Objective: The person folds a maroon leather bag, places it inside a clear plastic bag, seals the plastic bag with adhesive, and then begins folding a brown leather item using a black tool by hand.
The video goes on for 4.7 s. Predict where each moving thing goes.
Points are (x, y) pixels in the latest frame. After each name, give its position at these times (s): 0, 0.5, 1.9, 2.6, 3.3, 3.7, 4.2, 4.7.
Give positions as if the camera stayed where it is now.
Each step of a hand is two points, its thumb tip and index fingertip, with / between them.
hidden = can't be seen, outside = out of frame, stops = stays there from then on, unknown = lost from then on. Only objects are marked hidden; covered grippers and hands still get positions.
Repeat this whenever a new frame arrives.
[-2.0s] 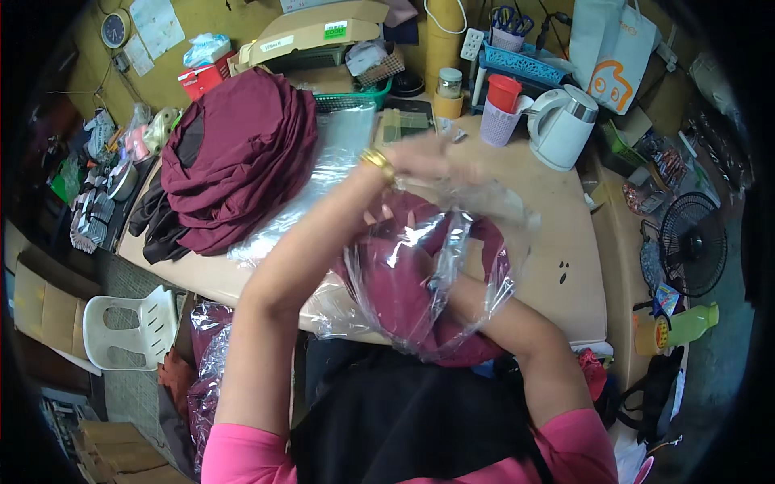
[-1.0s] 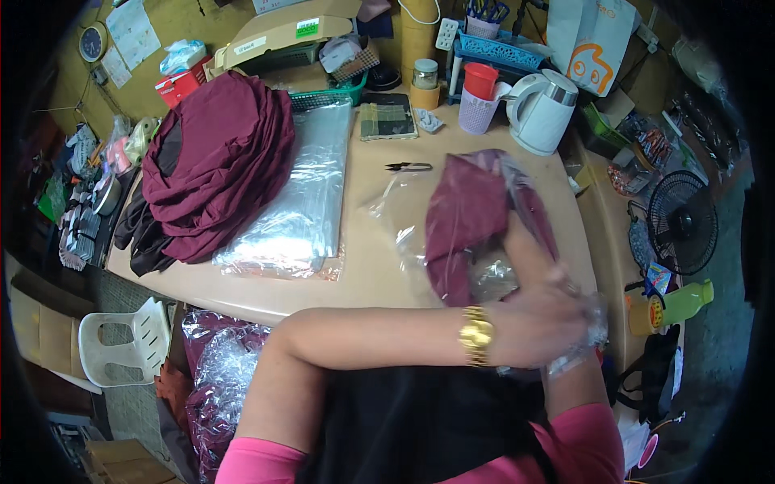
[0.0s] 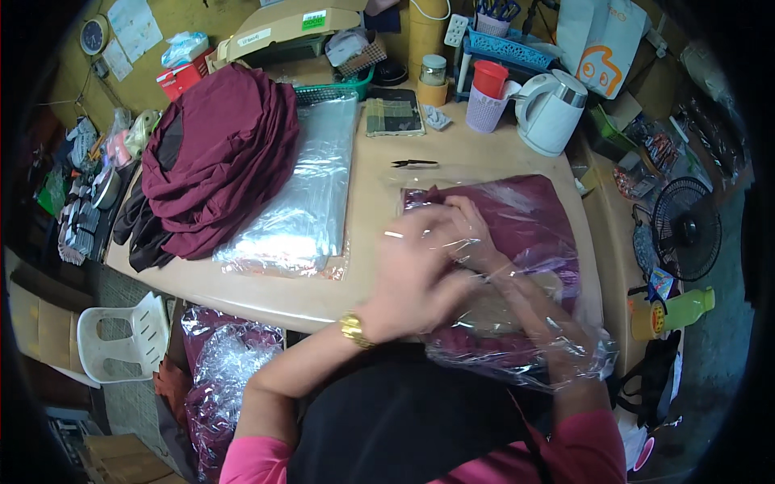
maroon shoulder bag: (503, 230) (493, 227) (444, 245) (440, 242) (414, 217) (362, 163) (355, 245) (364, 243)
clear plastic bag: (509, 278) (498, 264) (476, 275) (470, 265) (450, 241) (441, 151) (431, 244) (415, 242)
left hand: (474, 284)/(464, 228) (476, 324)/(492, 303) (380, 241)/(364, 225) (382, 222)/(353, 191) (363, 213)/(341, 225) (278, 160)/(289, 162) (256, 240)/(240, 225) (360, 207)/(338, 177)
right hand: (438, 233)/(439, 210) (417, 243)/(419, 209) (470, 188)/(486, 165) (419, 216)/(426, 182) (471, 318)/(463, 278) (587, 150)/(573, 155) (609, 246)/(608, 246) (505, 160)/(526, 157)

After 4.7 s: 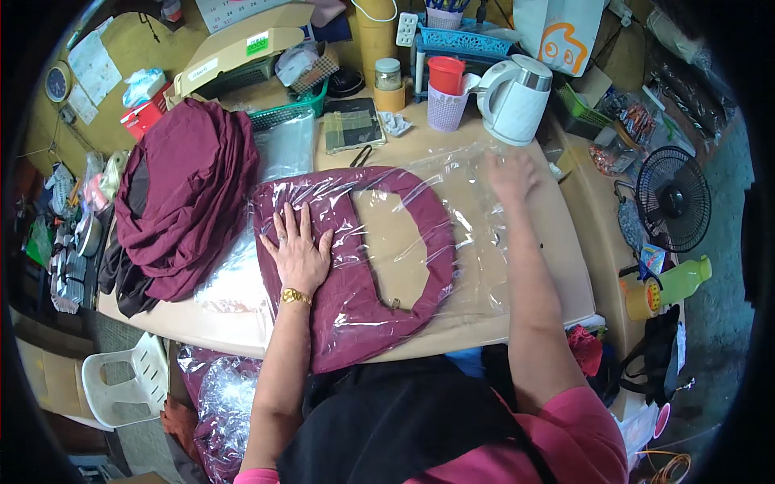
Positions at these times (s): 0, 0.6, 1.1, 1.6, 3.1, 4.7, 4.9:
clear plastic bag: (387, 254) (386, 262) (394, 256) (398, 249) (403, 251) (424, 242) (403, 245)
left hand: (324, 231)/(298, 204) (321, 235)/(300, 208) (337, 237)/(326, 208) (364, 248)/(358, 228) (363, 262)/(358, 264) unknown
right hand: (467, 156)/(490, 148) (488, 181)/(490, 172) (507, 200)/(513, 166) (516, 232)/(531, 217) (520, 219)/(522, 226) stops

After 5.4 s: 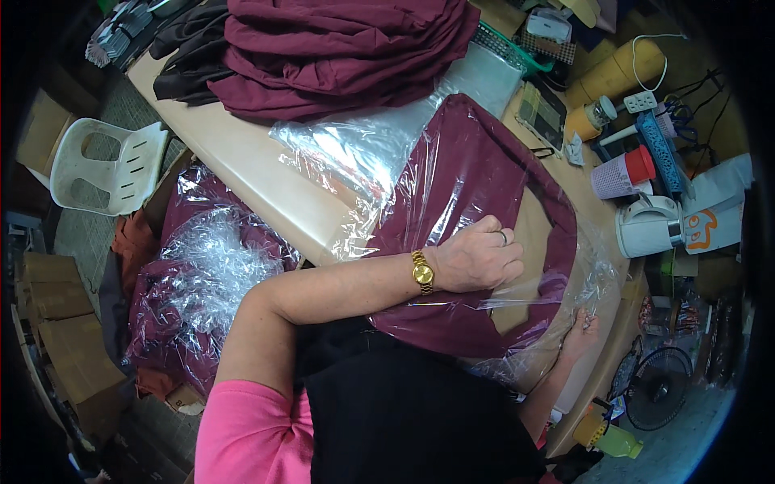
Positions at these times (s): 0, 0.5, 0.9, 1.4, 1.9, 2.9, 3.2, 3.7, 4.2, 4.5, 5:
maroon shoulder bag: (463, 220) (462, 220) (462, 220) (462, 221) (463, 222) (462, 222) (463, 223) (462, 223) (457, 225) (491, 246) (525, 231)
clear plastic bag: (503, 248) (501, 248) (501, 249) (501, 249) (501, 251) (500, 250) (501, 251) (500, 251) (501, 251) (558, 264) (579, 273)
left hand: (504, 267)/(499, 266) (504, 267)/(498, 266) (504, 269)/(498, 268) (504, 269)/(500, 267) (506, 267)/(508, 265) (506, 265)/(508, 263) (503, 265)/(501, 264) (502, 268)/(497, 265) (503, 229)/(511, 217) (440, 174)/(438, 139) (416, 225)/(383, 163)
right hand: (583, 306)/(579, 312) (582, 305)/(579, 310) (582, 306)/(579, 313) (581, 305)/(578, 314) (581, 305)/(578, 314) (580, 306)/(578, 315) (580, 304)/(577, 313) (579, 304)/(577, 314) (610, 286)/(605, 283) (721, 177)/(712, 153) (699, 239)/(693, 229)

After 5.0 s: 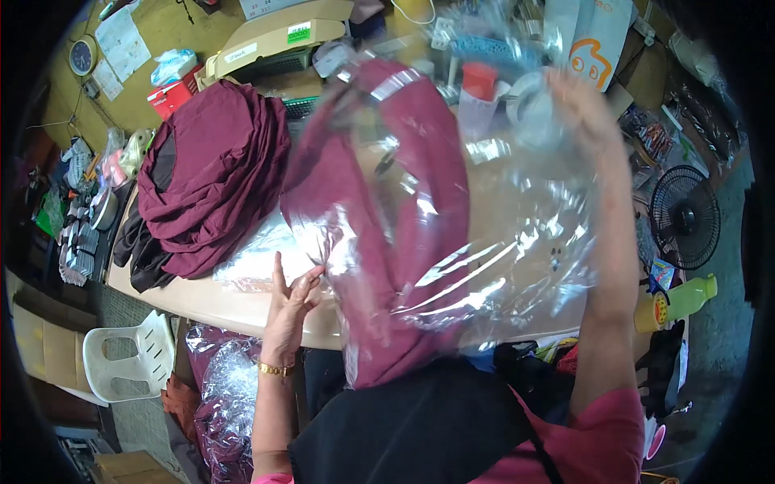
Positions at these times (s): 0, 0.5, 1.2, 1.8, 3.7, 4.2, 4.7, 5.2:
maroon shoulder bag: (363, 230) (406, 253) (354, 258) (380, 267) (362, 272) (355, 260) (348, 260) (347, 257)
clear plastic bag: (442, 218) (450, 235) (433, 269) (423, 228) (413, 255) (386, 255) stops
left hand: (302, 279)/(278, 254) (374, 292)/(337, 253) (471, 236)/(481, 167) (233, 120)/(249, 111) (421, 166)/(414, 132) (439, 237)/(436, 173) (425, 244)/(439, 235) (433, 245)/(434, 242)
right hand: (545, 74)/(535, 74) (518, 133)/(515, 139) (475, 206)/(474, 226) (569, 200)/(561, 199) (526, 176)/(522, 186) (478, 204)/(475, 192) (456, 201)/(437, 206) (446, 221)/(447, 207)

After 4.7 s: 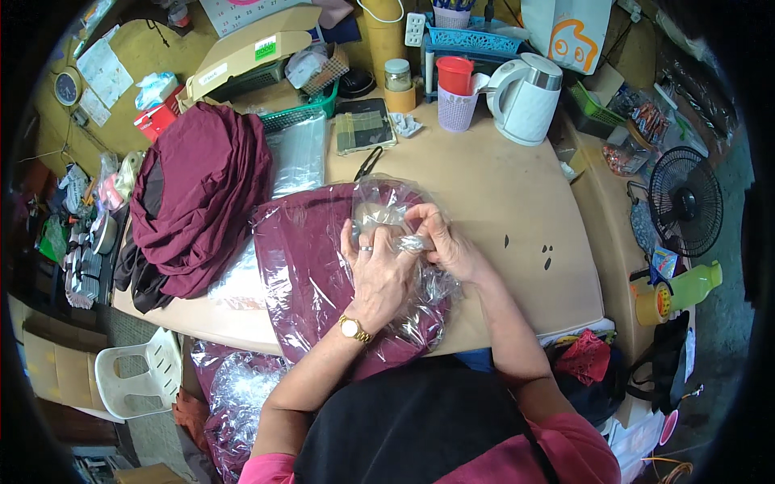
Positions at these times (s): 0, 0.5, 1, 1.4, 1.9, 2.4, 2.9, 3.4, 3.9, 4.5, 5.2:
clear plastic bag: (357, 272) (358, 271) (355, 273) (352, 273) (352, 271) (354, 271) (355, 273) (353, 272) (354, 273) (371, 266) (393, 264)
left hand: (404, 254)/(417, 244) (411, 256)/(410, 253) (395, 264)/(389, 265) (419, 259)/(414, 241) (404, 257)/(402, 251) (414, 270)/(412, 259) (421, 270)/(422, 252) (429, 274)/(413, 258) (424, 269)/(422, 260) (370, 275)/(348, 243) (367, 272)/(343, 242)
right hand: (430, 210)/(415, 213) (423, 229)/(424, 214) (410, 252)/(411, 252) (426, 235)/(412, 240) (440, 267)/(444, 262) (427, 259)/(423, 254) (432, 257)/(431, 266) (428, 266)/(431, 275) (434, 252)/(431, 258) (447, 265)/(458, 251) (561, 216)/(562, 215)

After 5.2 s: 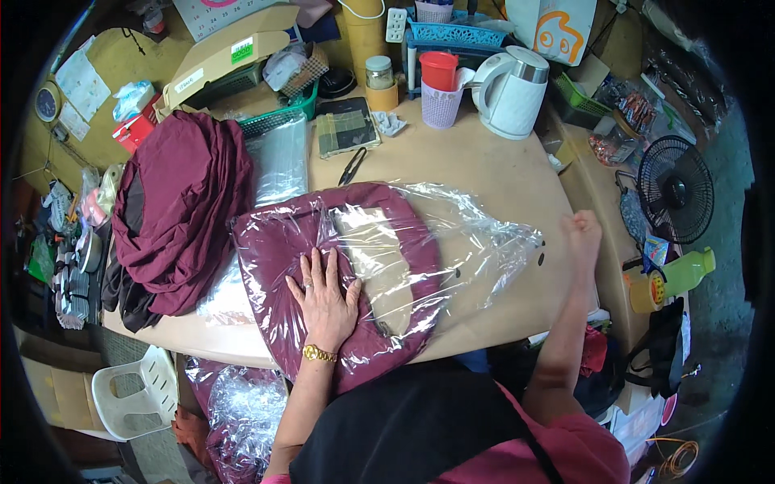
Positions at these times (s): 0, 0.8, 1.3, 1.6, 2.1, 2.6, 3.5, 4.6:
maroon shoulder bag: (315, 284) (325, 286) (325, 286) (434, 219) (452, 248) (445, 246) (444, 249) (308, 283)
clear plastic bag: (381, 269) (385, 270) (351, 266) (413, 185) (390, 255) (370, 262) (370, 267) (361, 272)
left hand: (356, 280)/(329, 250) (362, 275)/(337, 245) (447, 215)/(434, 185) (168, 94)/(198, 70) (259, 310)/(253, 300) (225, 240)/(231, 253) (266, 272)/(261, 288) (250, 314)/(209, 282)
right hand: (550, 210)/(551, 209) (493, 175)/(497, 165) (506, 180)/(465, 165) (496, 231)/(444, 226) (528, 169)/(529, 150) (398, 189)/(407, 162) (426, 281)/(441, 240) (538, 211)/(537, 186)

